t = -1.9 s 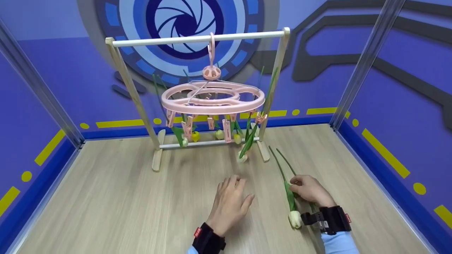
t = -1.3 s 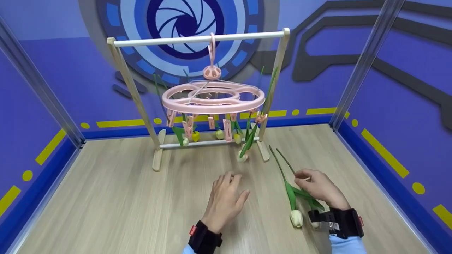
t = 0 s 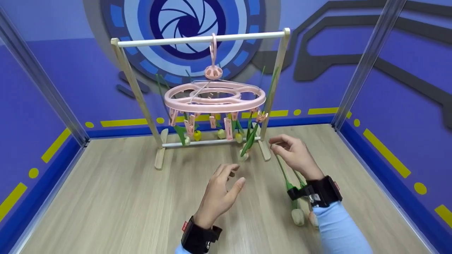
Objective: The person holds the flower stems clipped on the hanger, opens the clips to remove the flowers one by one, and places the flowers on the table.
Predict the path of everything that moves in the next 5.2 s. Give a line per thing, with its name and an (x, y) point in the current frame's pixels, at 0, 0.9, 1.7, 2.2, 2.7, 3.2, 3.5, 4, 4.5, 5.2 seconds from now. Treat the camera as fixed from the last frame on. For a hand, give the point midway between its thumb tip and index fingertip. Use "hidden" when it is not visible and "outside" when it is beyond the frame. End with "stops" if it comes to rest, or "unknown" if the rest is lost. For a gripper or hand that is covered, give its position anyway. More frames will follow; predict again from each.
pink tulip with green stem: (251, 138) (251, 137) (251, 146) (247, 148) (247, 148) (243, 151) (243, 152) (242, 153) stops
left hand: (245, 174) (259, 140) (253, 128) (250, 127) (243, 128) (238, 128) stops
right hand: (273, 146) (260, 128) (253, 136) (248, 143) (247, 146) (245, 155) stops

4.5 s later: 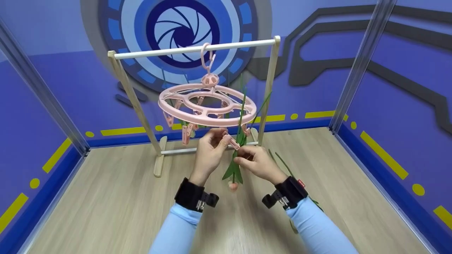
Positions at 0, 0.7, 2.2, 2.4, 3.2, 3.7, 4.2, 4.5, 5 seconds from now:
pink tulip with green stem: (235, 159) (235, 159) (237, 158) (237, 158) (238, 160) (240, 161) (246, 163) (251, 165) (259, 168)
right hand: (237, 161) (238, 161) (239, 162) (240, 163) (241, 163) (243, 165) (248, 166) (252, 168) (260, 171)

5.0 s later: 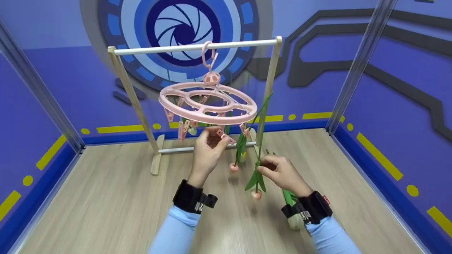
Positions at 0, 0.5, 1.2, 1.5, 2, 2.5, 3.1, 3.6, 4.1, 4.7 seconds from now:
pink tulip with green stem: (258, 167) (267, 169) (270, 174) (271, 175) (272, 179) (270, 180) (268, 182) (267, 181) (264, 187) (262, 192)
left hand: (228, 136) (226, 138) (221, 147) (220, 153) (215, 163) (213, 173) (219, 178) (223, 180) (226, 182) (230, 185)
right hand: (259, 171) (268, 174) (270, 178) (272, 179) (272, 181) (271, 183) (269, 184) (268, 181) (267, 184) (267, 190)

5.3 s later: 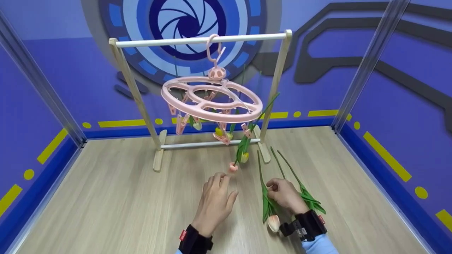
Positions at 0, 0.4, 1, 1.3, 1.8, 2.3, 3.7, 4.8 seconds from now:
left hand: (237, 186) (237, 186) (238, 186) (237, 186) (236, 184) (239, 176) (251, 139) (248, 132)
right hand: (269, 192) (269, 193) (268, 194) (271, 193) (271, 192) (268, 186) (257, 148) (243, 145)

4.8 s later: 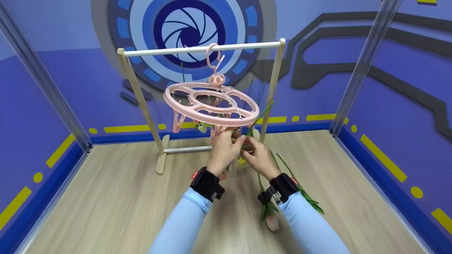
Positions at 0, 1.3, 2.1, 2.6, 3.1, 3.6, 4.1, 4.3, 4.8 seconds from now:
pink tulip with green stem: (244, 140) (239, 156) (234, 163) (235, 166) stops
left hand: (246, 134) (236, 139) (229, 143) (227, 146) (227, 148) stops
right hand: (242, 147) (241, 165) (236, 170) (237, 172) (239, 172) stops

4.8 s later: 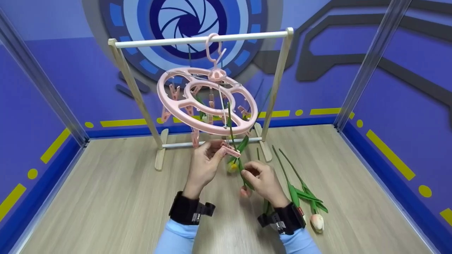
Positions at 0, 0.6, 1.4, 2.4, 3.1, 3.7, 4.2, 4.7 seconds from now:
pink tulip with green stem: (239, 165) (240, 165) (242, 166) (251, 164) (260, 162) (270, 165) (272, 168) (269, 171)
left hand: (229, 149) (227, 148) (224, 147) (224, 145) (215, 157) (211, 169) (213, 174) (216, 175)
right hand: (245, 173) (245, 174) (247, 174) (254, 171) (263, 169) (272, 171) (274, 173) (271, 177)

